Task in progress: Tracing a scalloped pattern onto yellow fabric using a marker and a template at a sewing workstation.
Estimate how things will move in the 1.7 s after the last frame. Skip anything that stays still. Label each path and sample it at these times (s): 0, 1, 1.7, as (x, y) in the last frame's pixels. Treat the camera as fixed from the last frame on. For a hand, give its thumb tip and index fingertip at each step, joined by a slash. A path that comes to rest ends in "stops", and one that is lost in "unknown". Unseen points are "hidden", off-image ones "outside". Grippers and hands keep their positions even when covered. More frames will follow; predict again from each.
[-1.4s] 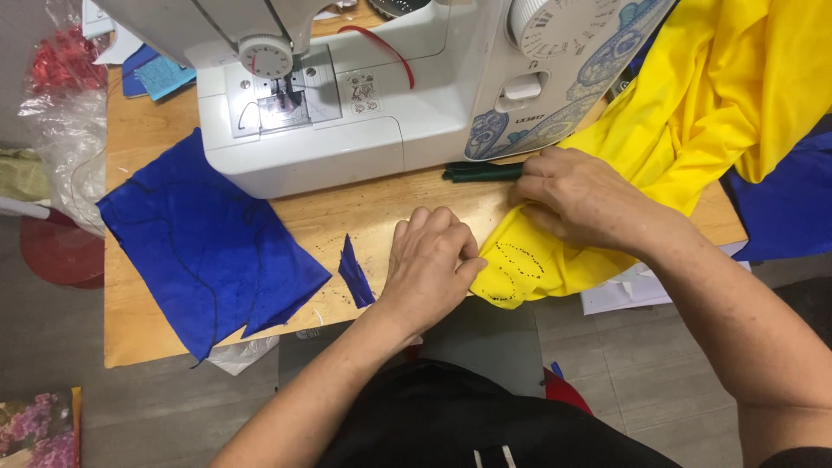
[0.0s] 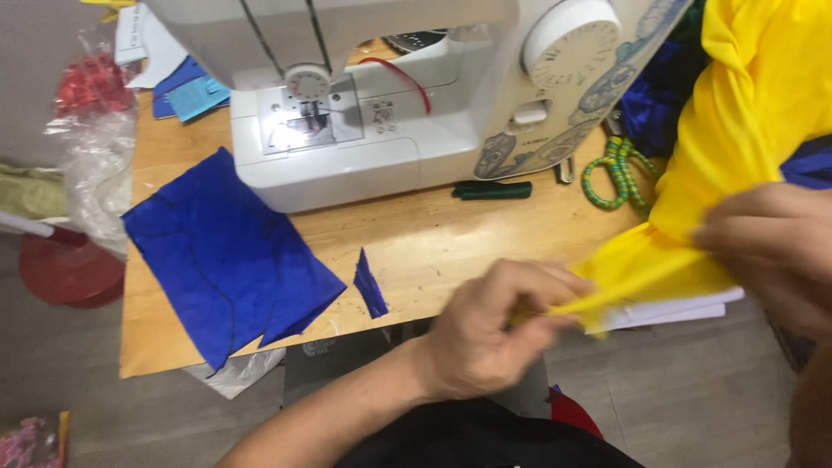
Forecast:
yellow fabric: (722, 156) (620, 178) (642, 167)
left hand: (556, 318)/(561, 295) (421, 251)/(411, 241) (437, 227)/(435, 207)
right hand: (719, 250)/(690, 233) (451, 200)/(449, 200) (528, 259)/(519, 221)

